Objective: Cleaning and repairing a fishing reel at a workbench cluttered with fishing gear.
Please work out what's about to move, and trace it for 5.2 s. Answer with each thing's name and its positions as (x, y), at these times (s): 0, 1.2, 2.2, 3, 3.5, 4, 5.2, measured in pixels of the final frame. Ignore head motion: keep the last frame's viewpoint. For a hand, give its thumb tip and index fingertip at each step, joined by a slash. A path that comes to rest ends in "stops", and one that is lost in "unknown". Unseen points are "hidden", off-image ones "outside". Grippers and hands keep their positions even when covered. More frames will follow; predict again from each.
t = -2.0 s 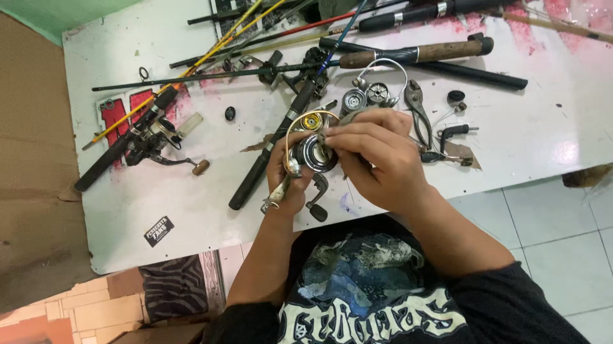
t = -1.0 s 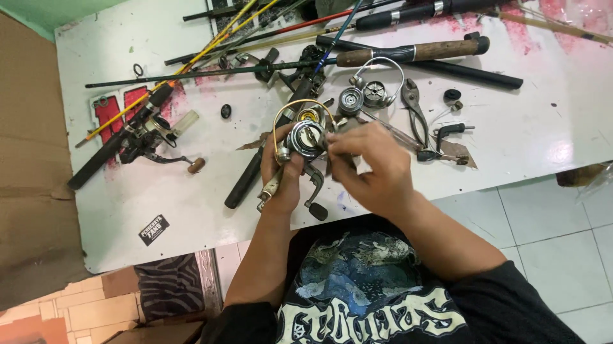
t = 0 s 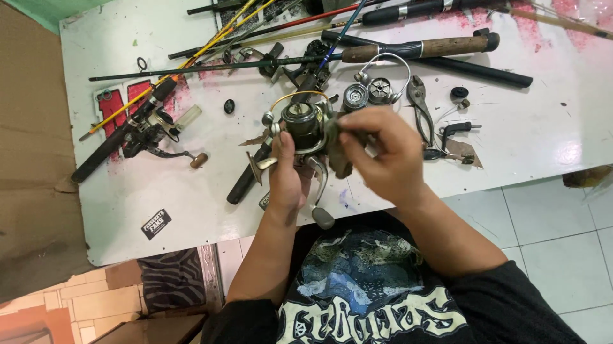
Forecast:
silver spinning reel with gold bail: (304, 136) (296, 135) (309, 130) (307, 131) (307, 126) (299, 124) (293, 124)
small dark gray cloth: (336, 148) (345, 131) (350, 120) (350, 120) (353, 104) (345, 136) (361, 154)
left hand: (279, 135)/(295, 122) (271, 127)/(311, 122) (275, 132)/(322, 120) (289, 125)/(309, 119) (287, 127)/(317, 118) (275, 122)/(315, 119) (298, 123)/(272, 105)
right hand: (343, 131)/(343, 125) (353, 125)/(352, 120) (327, 149)/(320, 154) (325, 144)/(322, 147) (354, 114)/(359, 108) (355, 124)/(354, 119) (337, 160)/(327, 134)

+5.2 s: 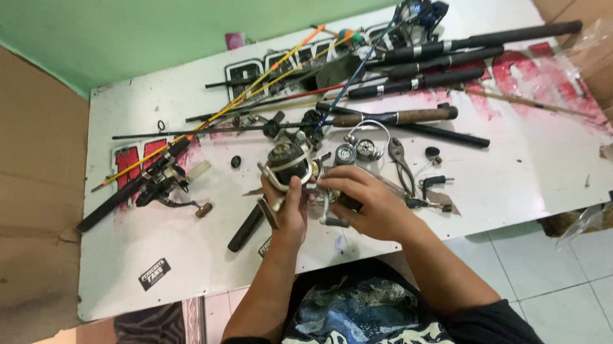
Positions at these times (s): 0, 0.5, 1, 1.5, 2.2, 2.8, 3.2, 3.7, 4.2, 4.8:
silver spinning reel with gold bail: (291, 176) (307, 179) (310, 176) (296, 180) (290, 174) (299, 173) (294, 180) (295, 184) (303, 182) (322, 186)
small dark gray cloth: (349, 200) (350, 211) (352, 207) (359, 200) (345, 205) (344, 212) (348, 214) (362, 169) (347, 170) (355, 185)
left hand: (295, 176)/(272, 161) (317, 188)/(282, 163) (326, 213)/(285, 148) (324, 221)/(302, 170) (277, 185)/(290, 157) (281, 181)/(285, 163) (271, 180)/(285, 159) (271, 178)/(304, 168) (309, 189)/(287, 167) (324, 197)/(309, 169)
right hand: (329, 205)/(320, 183) (330, 199)/(330, 198) (342, 177)/(343, 186) (338, 193)/(345, 164) (324, 197)/(325, 186) (324, 203)/(323, 197) (324, 205)/(320, 197) (364, 168)/(382, 143) (337, 171)/(338, 160) (337, 188)/(336, 172)

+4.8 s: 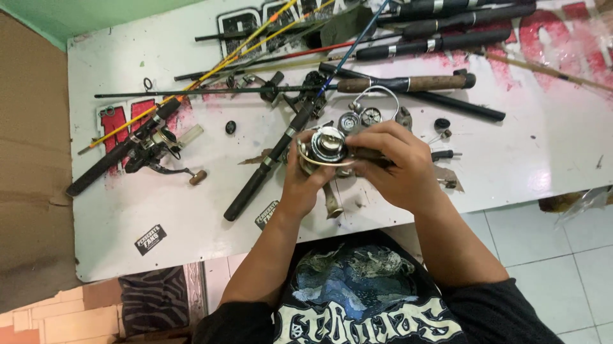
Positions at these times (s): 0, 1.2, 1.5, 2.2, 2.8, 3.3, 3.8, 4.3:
silver spinning reel with gold bail: (328, 153) (316, 127) (308, 116) (321, 156) (328, 161) (317, 143) (313, 137) (310, 135)
small dark gray cloth: (367, 155) (364, 100) (338, 112) (363, 110) (355, 115) (348, 119) (362, 117) (358, 117)
left hand: (329, 165)/(313, 134) (314, 139)/(307, 111) (306, 130)/(302, 106) (302, 137)/(320, 128) (315, 145)/(328, 127) (294, 131)/(311, 121) (309, 154)/(305, 120) (299, 146)/(304, 125)
right hand: (346, 157)/(346, 140) (349, 107)/(349, 81) (337, 119)/(337, 108) (337, 118)/(329, 107) (323, 133)/(316, 135) (332, 123)/(328, 123) (341, 119)/(339, 121) (340, 118)/(337, 121)

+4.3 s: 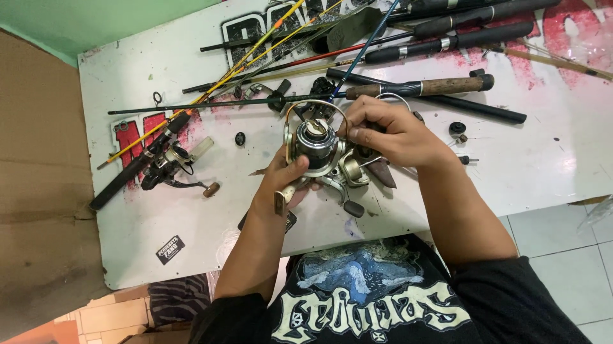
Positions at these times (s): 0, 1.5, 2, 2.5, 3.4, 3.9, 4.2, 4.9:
silver spinning reel with gold bail: (317, 150) (314, 141) (317, 143) (316, 149) (317, 147) (315, 146) (305, 136) (306, 134)
small dark gray cloth: (369, 134) (361, 142) hidden hidden hidden (373, 122) (372, 128) (336, 106)
left hand: (305, 160)/(311, 135) (309, 146)/(304, 120) (331, 155)/(317, 124) (335, 151)/(330, 130) (332, 160)/(322, 130) (322, 159)/(318, 132) (294, 136)/(301, 120) (308, 143)/(308, 121)
right hand: (349, 135)/(345, 138) (340, 140)/(338, 136) (347, 151)/(340, 148) (329, 128)/(331, 130) (339, 116)/(344, 130) (360, 130)/(336, 125) (378, 112)/(366, 96) (337, 133)/(322, 131)

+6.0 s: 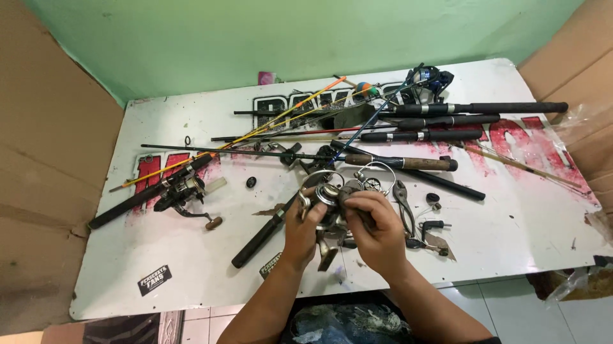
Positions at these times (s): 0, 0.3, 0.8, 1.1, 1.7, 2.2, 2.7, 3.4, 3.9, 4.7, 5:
silver spinning reel with gold bail: (323, 205) (322, 201) (321, 200) (320, 201) (325, 202) (329, 200) (331, 199) (327, 197) (328, 199) (315, 195) (312, 199)
left hand: (324, 206)/(323, 190) (320, 204)/(319, 190) (318, 205)/(316, 191) (316, 204)/(312, 190) (322, 207)/(317, 192) (326, 204)/(323, 190) (330, 205)/(327, 191) (323, 205)/(323, 191) (327, 207)/(324, 192) (295, 185)/(317, 185) (296, 198)/(307, 183)
right hand: (348, 210)/(345, 204) (346, 207)/(341, 204) (342, 210)/(332, 208) (341, 212)/(334, 211) (351, 205)/(342, 204) (351, 205)/(343, 201) (352, 207)/(346, 207) (348, 213)/(341, 213) (350, 213)/(342, 213) (362, 203)/(362, 201) (344, 211)/(337, 207)

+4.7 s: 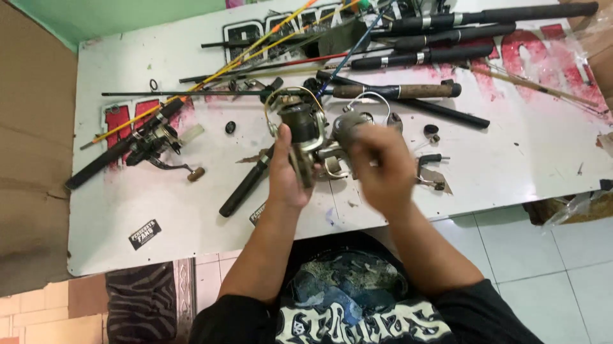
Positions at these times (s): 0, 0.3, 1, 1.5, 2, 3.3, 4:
silver spinning reel with gold bail: (304, 134) (301, 139) (290, 139) (278, 136) (309, 128) (303, 123) (302, 134)
small dark gray cloth: (350, 131) (340, 132) (327, 150) (349, 157) (348, 162) (332, 175) (331, 152)
left hand: (279, 124)/(305, 122) (282, 139)/(295, 121) (268, 126)/(285, 113) (257, 134)/(266, 115) (289, 128)/(295, 101) (291, 136)/(285, 114) (278, 132)/(309, 123)
right hand: (356, 139)/(355, 136) (335, 150)/(326, 146) (328, 164)/(321, 162) (363, 152)/(359, 144) (334, 161)/(336, 145) (332, 166)/(327, 154) (321, 150)/(320, 148)

